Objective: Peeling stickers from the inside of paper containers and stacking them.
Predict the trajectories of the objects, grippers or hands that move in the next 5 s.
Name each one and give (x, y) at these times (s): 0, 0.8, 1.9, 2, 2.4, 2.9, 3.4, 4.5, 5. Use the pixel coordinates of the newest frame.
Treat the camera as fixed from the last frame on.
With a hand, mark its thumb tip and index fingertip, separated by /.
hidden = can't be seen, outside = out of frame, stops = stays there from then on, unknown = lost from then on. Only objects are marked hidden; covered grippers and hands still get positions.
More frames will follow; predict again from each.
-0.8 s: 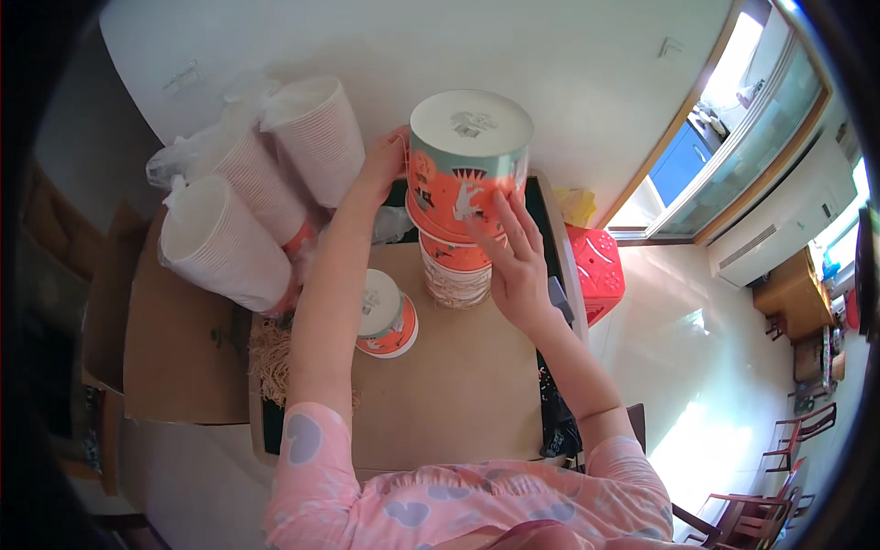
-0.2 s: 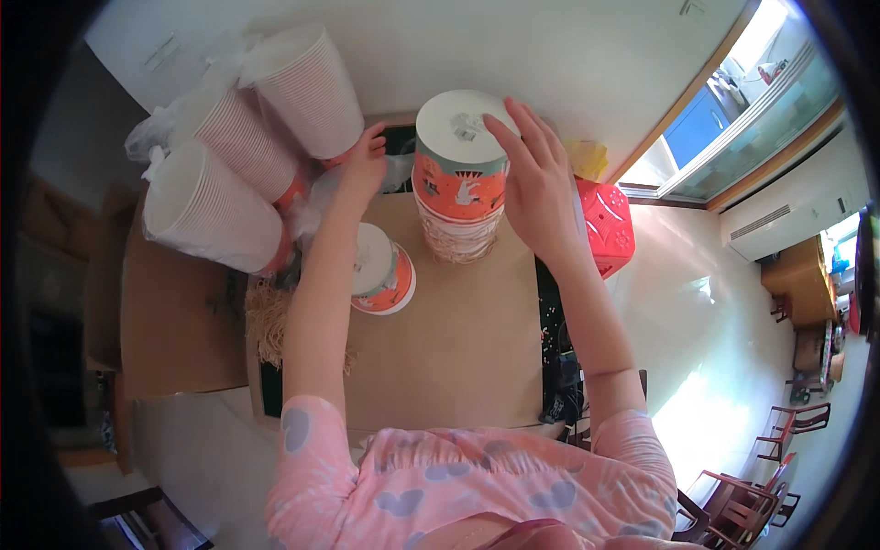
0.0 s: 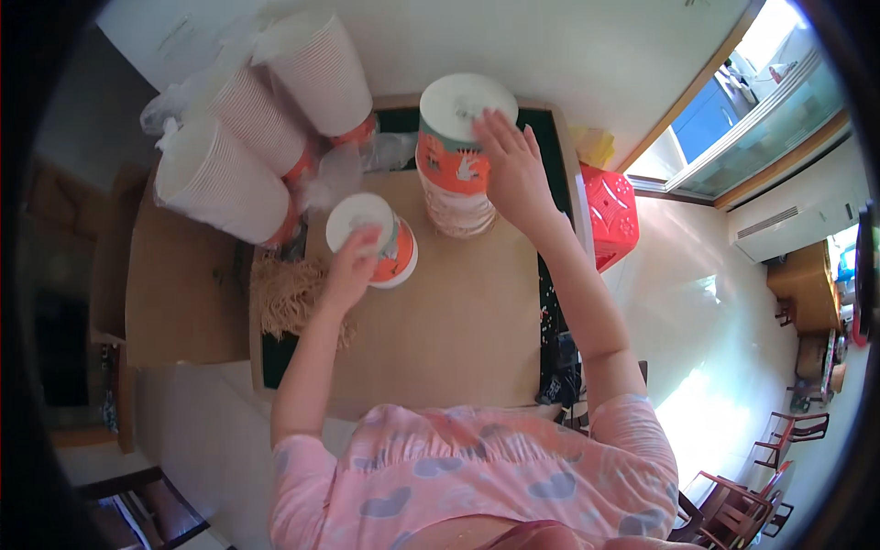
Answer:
orange and green paper bucket: (373, 241) (373, 241) (373, 241) (373, 241) (356, 245) (346, 216) (349, 309) (416, 384) hidden
paper bucket with white interior: hidden hidden hidden hidden hidden hidden hidden (421, 386) (413, 344)
left hand: (369, 252)/(373, 228) (363, 363)/(368, 357) (381, 350)/(386, 344) (380, 347)/(385, 342) (332, 245)/(333, 233) (329, 221)/(320, 200) (321, 296)/(337, 289) (385, 349)/(383, 331) (364, 350)/(371, 345)
right hand: (493, 167)/(476, 131) (475, 339)/(482, 314) (499, 352)/(513, 326) (500, 341)/(514, 316) (399, 240)/(387, 208) (408, 221)/(397, 174) (422, 341)/(364, 330) (448, 344)/(444, 335) (450, 308)/(459, 303)

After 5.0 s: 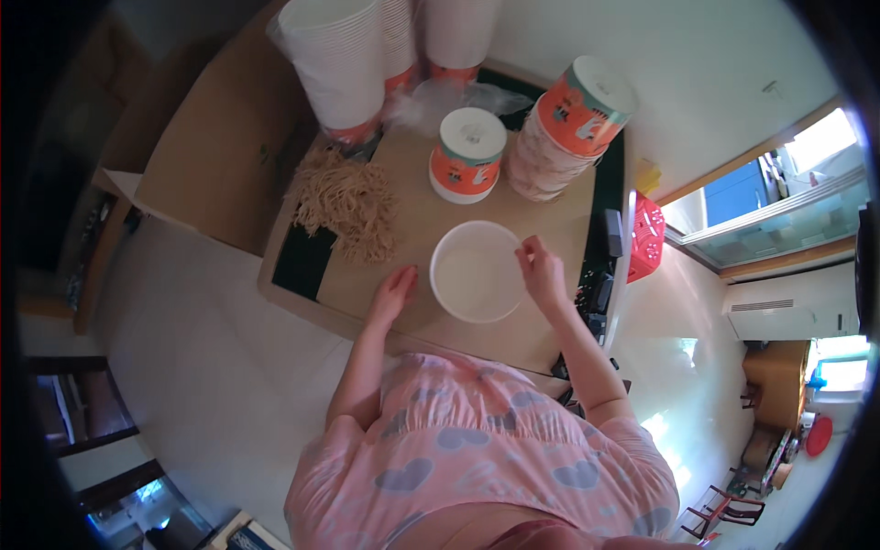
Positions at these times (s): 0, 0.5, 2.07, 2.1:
paper bucket with white interior: (478, 271) (481, 257) (548, 259) (548, 259)
piece of tan twine: hidden hidden (438, 249) (453, 264)
left hand: (410, 271)/(414, 270) (379, 257)/(382, 257) (454, 287)/(454, 284) (464, 299)/(464, 296)
right hand: (518, 251)/(526, 250) (521, 234)/(528, 232) (495, 293)/(479, 299) (480, 300)/(464, 308)

